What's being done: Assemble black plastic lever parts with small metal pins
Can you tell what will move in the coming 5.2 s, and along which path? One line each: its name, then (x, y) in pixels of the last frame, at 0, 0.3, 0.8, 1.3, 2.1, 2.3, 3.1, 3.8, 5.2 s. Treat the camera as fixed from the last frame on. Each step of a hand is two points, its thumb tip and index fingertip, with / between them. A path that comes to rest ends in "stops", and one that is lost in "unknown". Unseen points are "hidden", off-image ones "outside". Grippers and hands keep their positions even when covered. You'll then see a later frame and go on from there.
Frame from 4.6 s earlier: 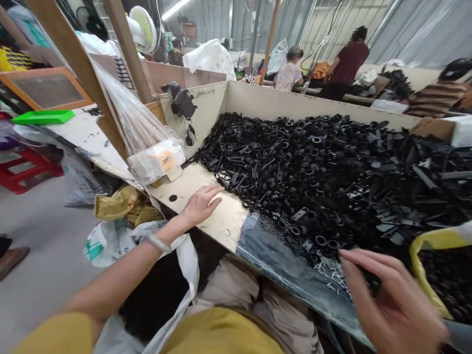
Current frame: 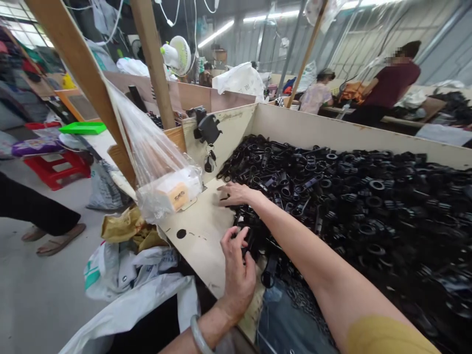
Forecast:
left hand: (244, 251)/(246, 228) (254, 242)/(235, 214) (284, 243)/(271, 206) (313, 259)/(315, 219) (344, 261)/(345, 227) (339, 263)/(341, 226) (310, 277)/(321, 244) (300, 324)/(324, 317) (308, 321)/(325, 309)
right hand: (224, 203)/(223, 191) (242, 209)/(240, 201) (289, 221)/(284, 219) (329, 244)/(316, 224) (402, 346)/(383, 318) outside outside outside/(392, 339) outside/(339, 327)

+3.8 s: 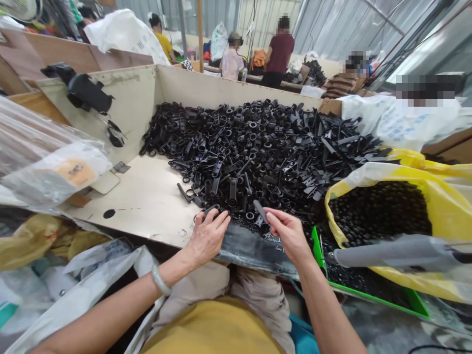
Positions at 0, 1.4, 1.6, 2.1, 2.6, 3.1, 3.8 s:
left hand: (221, 228)/(234, 218) (226, 225)/(236, 214) (220, 234)/(235, 221) (211, 241)/(230, 227) (233, 250)/(240, 226) (222, 242)/(226, 221) (234, 238)/(238, 222)
right hand: (268, 212)/(262, 208) (253, 232)/(242, 219) (253, 235)/(241, 220) (237, 241)/(234, 227) (264, 213)/(264, 205) (259, 198)/(261, 191) (267, 236)/(254, 225)

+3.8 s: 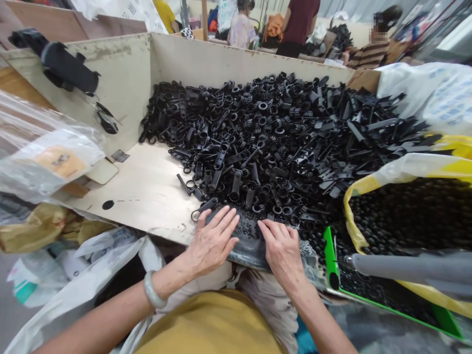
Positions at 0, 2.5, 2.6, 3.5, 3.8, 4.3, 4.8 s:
right hand: (273, 235)/(258, 222) (326, 136)/(329, 133) (324, 139)/(326, 135) (287, 183)/(288, 169) (308, 170)/(313, 147) (351, 143)/(357, 131) (334, 116)/(346, 109)

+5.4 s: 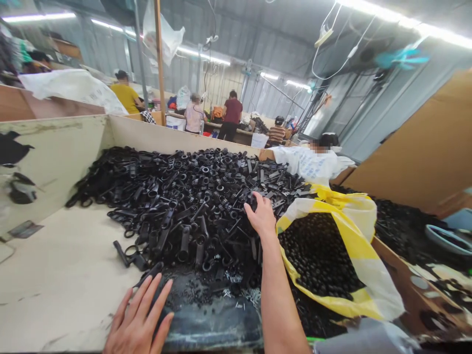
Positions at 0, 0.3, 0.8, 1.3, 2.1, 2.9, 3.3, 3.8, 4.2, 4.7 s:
black plastic lever with ring end: (150, 274) (150, 274) (145, 284) (150, 281) (119, 324) outside outside outside stops
black plastic lever piece: hidden hidden hidden hidden (131, 271) (137, 270) (160, 341) (175, 344) (174, 347) (172, 350)
left hand: (167, 311)/(172, 281) (168, 313)/(172, 281) (132, 315)/(146, 295) (149, 287)/(147, 282) (138, 326)/(142, 310) (91, 338)/(122, 339) outside outside/(187, 334) outside outside/(191, 352)
right hand: (248, 203)/(253, 193) (240, 220)/(244, 207) (228, 238)/(236, 216) (239, 236)/(251, 211) (140, 323)/(138, 319) (146, 287)/(144, 285) (175, 332)/(164, 327) (193, 334)/(182, 328) (192, 343)/(182, 341) (190, 349)/(184, 347)

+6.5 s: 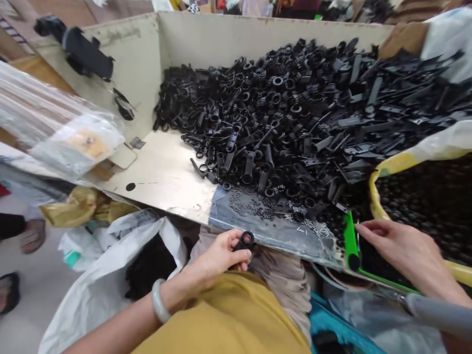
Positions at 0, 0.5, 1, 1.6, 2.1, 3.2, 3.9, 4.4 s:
black plastic lever with ring end: (243, 245) (238, 247) (239, 254) (235, 261) (236, 259) (235, 199) (228, 212) (231, 221)
thin metal pin: (358, 232) hidden hidden hidden hidden (285, 213) (268, 208) (268, 215)
left hand: (261, 254)/(251, 244) (254, 252)/(245, 245) (258, 255)/(250, 250) (255, 271)/(253, 273) (253, 263)/(251, 263) (248, 202)/(247, 205) (247, 203)/(240, 213) (250, 209)/(243, 226)

